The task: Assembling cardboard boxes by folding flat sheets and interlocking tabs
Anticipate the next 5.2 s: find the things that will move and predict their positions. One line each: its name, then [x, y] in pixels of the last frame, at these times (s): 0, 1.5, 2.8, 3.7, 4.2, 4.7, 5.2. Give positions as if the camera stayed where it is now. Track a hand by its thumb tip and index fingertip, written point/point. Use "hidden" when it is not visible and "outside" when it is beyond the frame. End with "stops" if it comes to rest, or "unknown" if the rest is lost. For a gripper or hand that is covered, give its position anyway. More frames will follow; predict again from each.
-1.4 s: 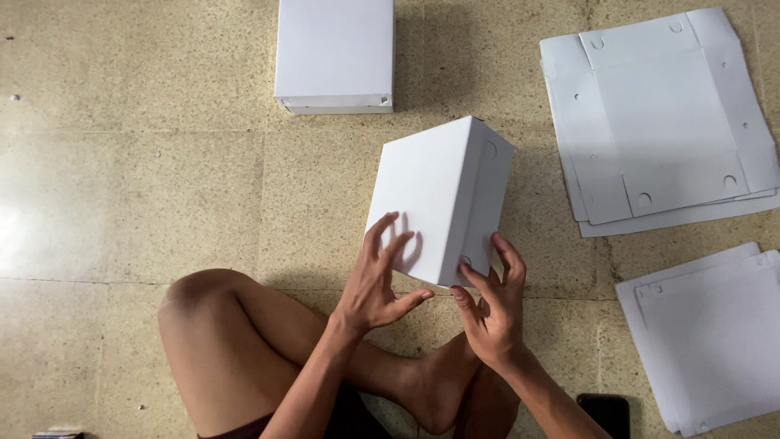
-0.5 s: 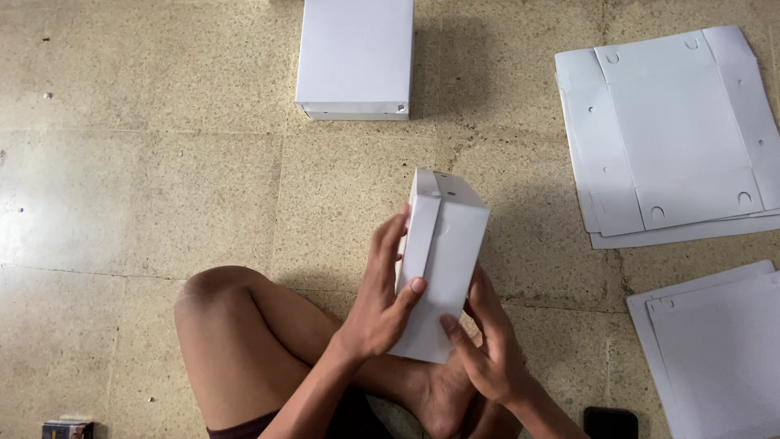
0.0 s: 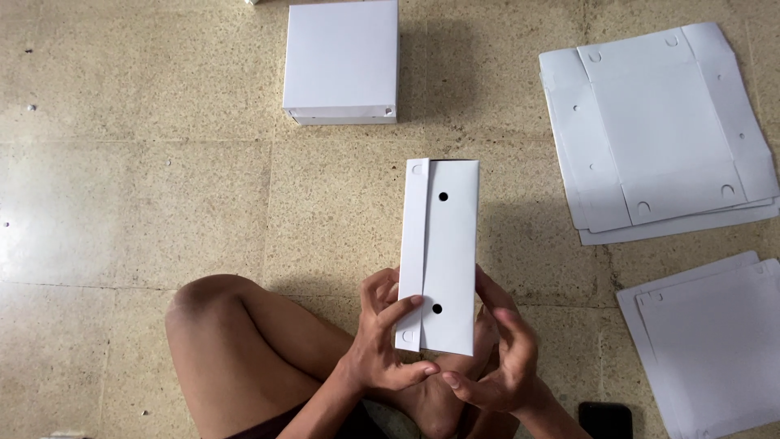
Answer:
white lidded cardboard box: [439, 256] [426, 49] [423, 64] stops
white lidded cardboard box: [341, 61] [309, 51] [311, 69] stops
cardboard box base sheet with holes: [656, 127] [656, 127] outside [465, 272] [442, 248] [439, 230] [439, 227]
left hand: [433, 369]/[418, 298] [327, 137]/[320, 93] [380, 302]/[391, 285] [378, 349]/[383, 353] [374, 295]/[381, 273] [393, 331]/[389, 271] [384, 299]/[382, 277]
right hand: [450, 374]/[492, 311] [468, 84]/[475, 58] outside [585, 299]/[587, 287] [551, 304]/[531, 286] [507, 297]/[506, 281] [499, 317]/[526, 270]

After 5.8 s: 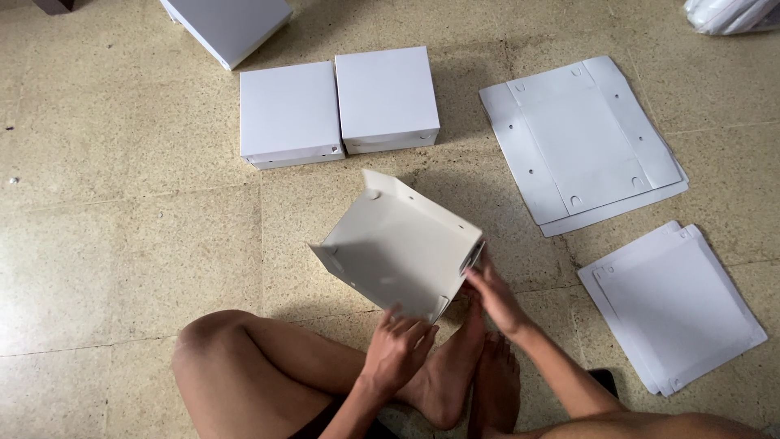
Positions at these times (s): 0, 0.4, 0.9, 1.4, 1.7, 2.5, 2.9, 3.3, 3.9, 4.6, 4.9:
cardboard box base sheet with holes: [396, 248] [366, 261] [357, 260] [361, 254] [363, 255] [361, 257] [366, 258] [378, 268] [371, 282] stops
left hand: [436, 326]/[434, 325] [433, 334]/[426, 285] [430, 312]/[421, 290] [419, 309]/[423, 300] [426, 309]/[428, 300] [419, 301]/[420, 284] [423, 309]/[427, 288] [442, 248]/[430, 249] [432, 270]/[433, 257] [428, 265]/[444, 268] [446, 275]/[442, 266]
right hand: [467, 274]/[471, 246] [426, 299]/[431, 275] [431, 300]/[435, 281] [430, 301]/[431, 282] [430, 305]/[431, 286] [430, 307]/[429, 294] [435, 307]/[430, 293] [441, 278]/[444, 276] [453, 269]/[455, 262] [450, 277]/[449, 280] [451, 275]/[448, 275]

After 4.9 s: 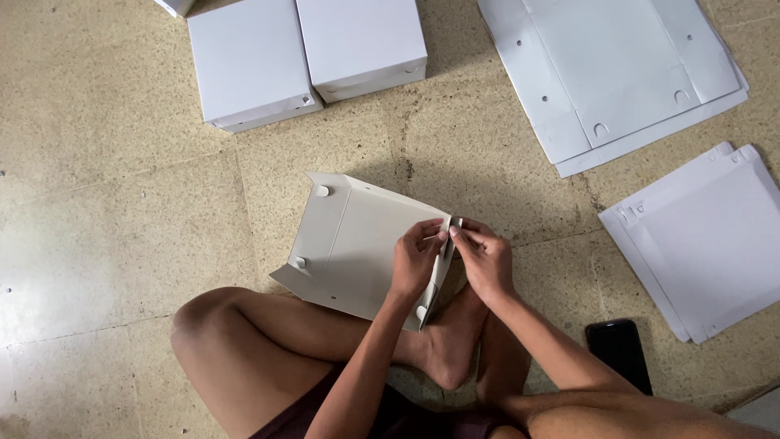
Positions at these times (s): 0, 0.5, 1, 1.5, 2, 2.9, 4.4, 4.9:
cardboard box base sheet with holes: [366, 250] [367, 249] [372, 203] [370, 217] [361, 223] [392, 335] [373, 235] [368, 236]
left hand: [445, 232]/[441, 221] [451, 238]/[451, 220] [402, 285]/[394, 263] [350, 258]/[325, 229] [278, 232]/[294, 223] [286, 259]/[311, 237] [431, 270]/[438, 248] [441, 272]/[438, 247]
right hand: [450, 232]/[447, 232] [459, 247]/[447, 234] [442, 256]/[448, 243] [438, 256]/[451, 232] [447, 234]/[448, 195] [439, 254]/[449, 188] [437, 266]/[446, 269] [437, 262]/[442, 259]

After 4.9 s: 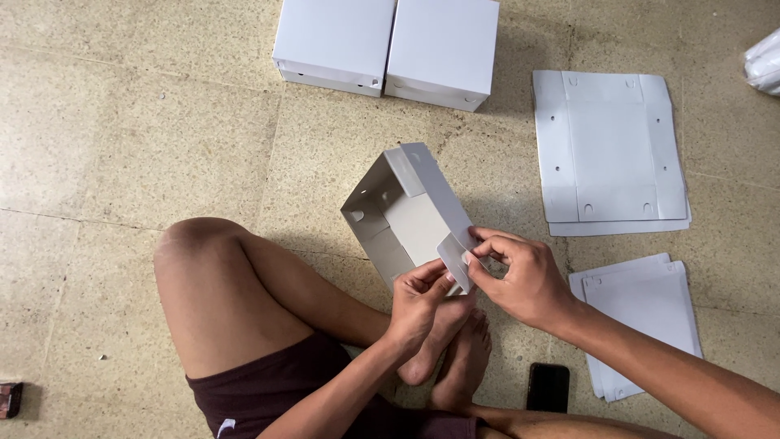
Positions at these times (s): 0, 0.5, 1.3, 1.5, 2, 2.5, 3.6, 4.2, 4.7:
cardboard box base sheet with holes: [408, 219] [402, 222] [388, 223] [386, 234] [411, 261] [430, 260] [406, 258] [398, 260] [399, 250]
left hand: [458, 273]/[459, 252] [457, 275]/[453, 252] [440, 268]/[438, 253] [443, 271]/[442, 256] [426, 284]/[432, 262] [475, 306]/[471, 275] [427, 268]/[429, 290] [430, 271]/[426, 292] [445, 260]/[436, 250]
right hand: [470, 260]/[475, 259] [462, 268]/[464, 265] [455, 292]/[439, 261] [461, 287]/[443, 274] [450, 287]/[458, 234] [451, 277]/[480, 218] [464, 267]/[461, 251] [455, 279]/[459, 266] [460, 288]/[439, 254]

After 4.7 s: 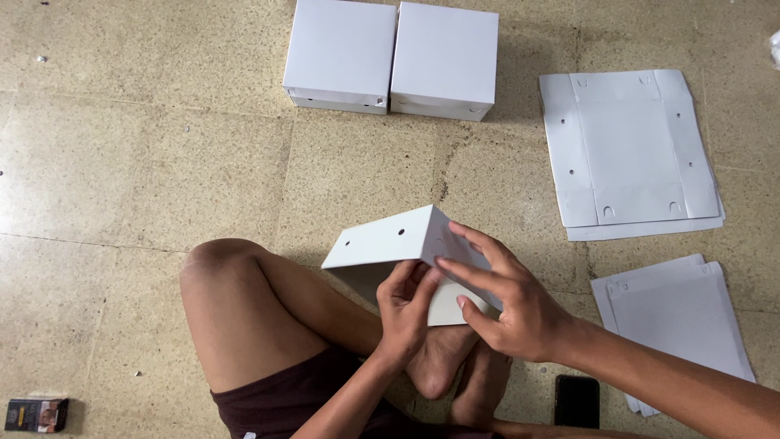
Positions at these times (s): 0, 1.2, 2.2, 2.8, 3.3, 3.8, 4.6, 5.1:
cardboard box base sheet with holes: [408, 262] [425, 249] [431, 245] [363, 189] [307, 160] stops
square cardboard lid sheet: [676, 327] [676, 327] [676, 327] [676, 327] [676, 327] [676, 327] [712, 329] outside
left hand: [448, 270]/[439, 260] [421, 308]/[418, 282] [398, 282]/[374, 242] [378, 270]/[379, 249] [446, 250]/[452, 280] [525, 291]/[533, 266] [586, 319]/[628, 299] [593, 319]/[623, 298]
right hand: [463, 298]/[438, 264] [477, 295]/[485, 294] [476, 288]/[485, 236] [522, 304]/[521, 279] [613, 329]/[655, 313] [617, 324]/[626, 312] [644, 321]/[647, 324] outside

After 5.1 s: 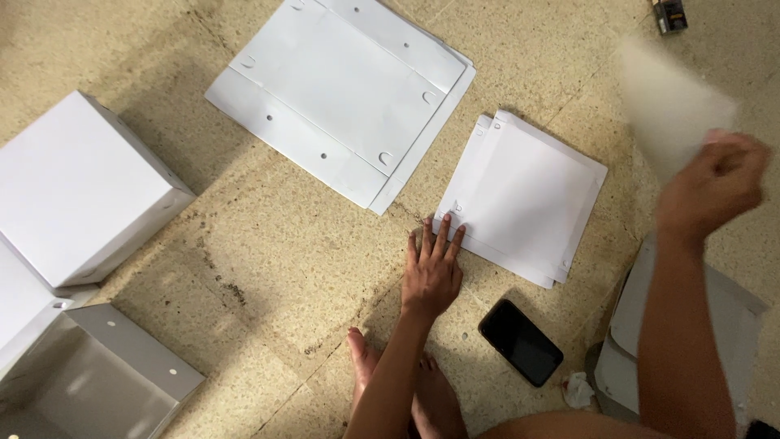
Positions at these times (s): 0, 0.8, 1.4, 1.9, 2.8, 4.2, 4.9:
square cardboard lid sheet: [676, 107] [338, 314] [316, 308] [328, 289] [320, 301] [293, 302] [286, 307]
left hand: [460, 265]/[463, 226] [335, 416]/[319, 391] [326, 408]/[314, 388] [290, 409]/[277, 393] [292, 408]/[298, 409] [307, 391]/[287, 382] [280, 394]/[238, 385]
right hand: [722, 148]/[713, 142] [420, 294]/[430, 294] [379, 351]/[379, 314] [414, 271]/[408, 249] [408, 278]/[409, 264] [400, 316]/[382, 280] [386, 319]/[375, 300]

